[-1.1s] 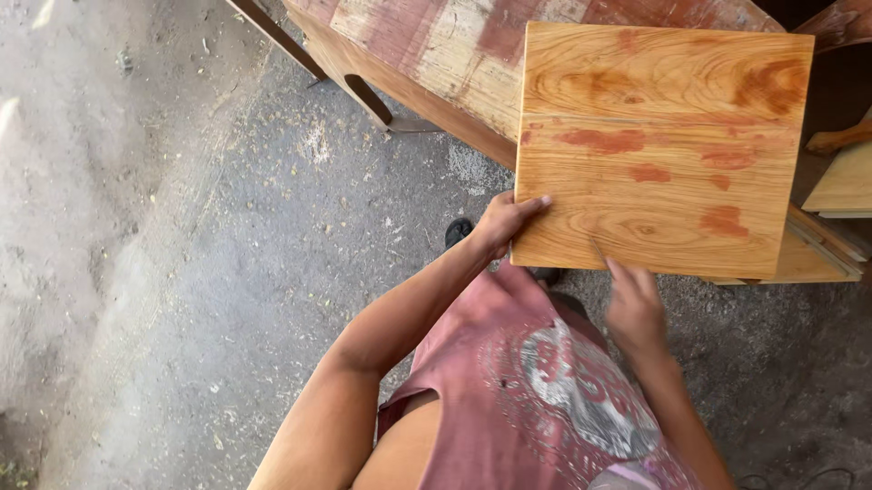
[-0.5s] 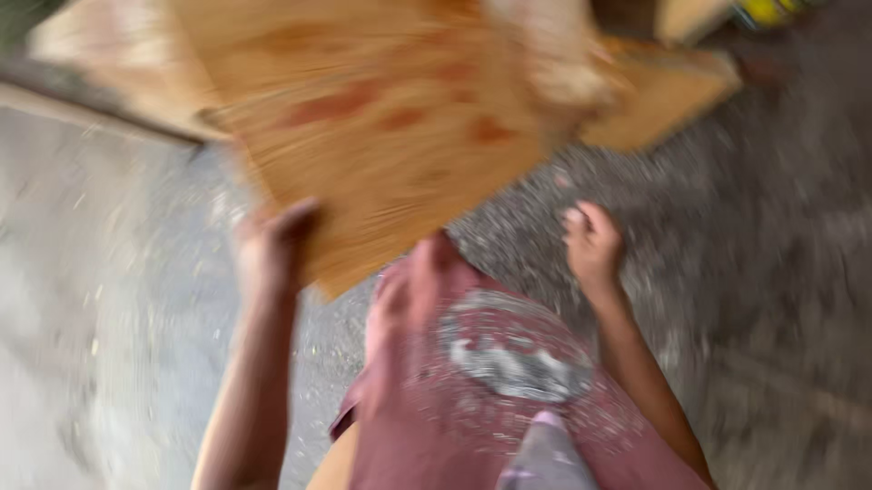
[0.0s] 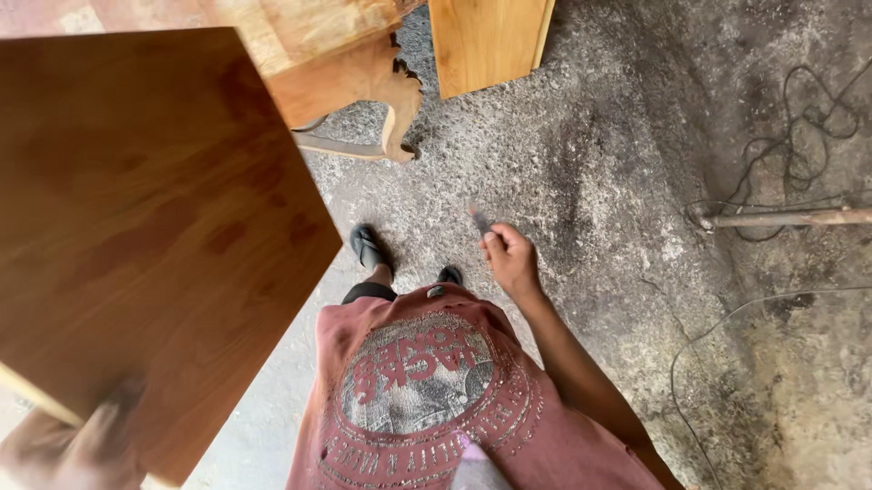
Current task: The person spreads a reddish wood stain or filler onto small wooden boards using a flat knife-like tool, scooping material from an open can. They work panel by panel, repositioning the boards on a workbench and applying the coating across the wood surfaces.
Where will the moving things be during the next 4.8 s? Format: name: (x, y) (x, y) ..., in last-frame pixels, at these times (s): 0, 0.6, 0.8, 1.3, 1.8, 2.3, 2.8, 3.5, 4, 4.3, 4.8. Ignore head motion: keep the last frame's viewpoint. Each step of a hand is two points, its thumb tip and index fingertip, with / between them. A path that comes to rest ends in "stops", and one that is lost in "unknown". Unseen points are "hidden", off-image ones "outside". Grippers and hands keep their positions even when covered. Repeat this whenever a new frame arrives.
wooden board with red filler patches: (150, 231) (452, 71) outside (598, 39) outside outside outside outside outside stops
flat metal knife: (481, 223) (615, 166) (665, 83) (632, 4) outside outside outside outside outside outside (545, 5)
stack of wooden boards: (542, 30) (542, 30) (542, 30) (542, 30) (490, 14) (489, 15) (503, 44) (441, 44) (463, 9) (446, 10) (446, 10)
plain wooden board: (482, 41) (482, 41) (482, 41) (482, 41) (482, 41) (493, 7) (501, 42) (431, 65) (436, 39) (429, 37) (436, 70)
left hand: (138, 358)/(127, 340) (413, 156)/(410, 151) (527, 95)/(517, 100) (584, 67)/(579, 62) outside outside (524, 1)/outside (456, 19)/outside (447, 11)/outside (445, 16)/outside (463, 40)/(459, 33)
right hand: (488, 235)/(484, 236) (608, 170)/(603, 169) (629, 80)/(624, 86) (609, 6)/(625, 9) outside outside outside outside outside outside (543, 5)/(539, 9)

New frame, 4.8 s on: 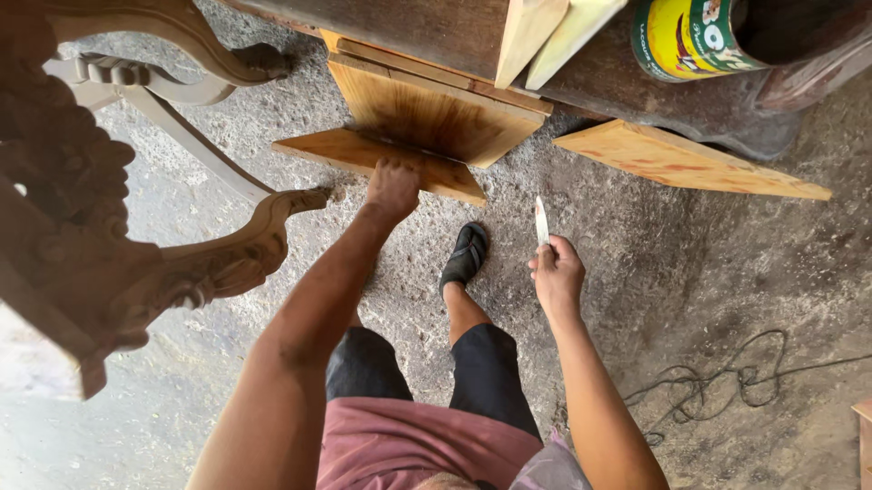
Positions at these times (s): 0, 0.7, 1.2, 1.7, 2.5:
flat metal knife: (542, 231) (635, 268) (334, 299) (230, 321) (114, 307)
plain wooden board: (381, 161) (360, 280) outside outside outside
left hand: (417, 180)/(425, 158) outside outside outside (96, 348)/outside
right hand: (538, 231)/(533, 227) (620, 283)/(618, 275) (343, 330)/(345, 307) (244, 356)/(243, 324) (158, 316)/(95, 309)

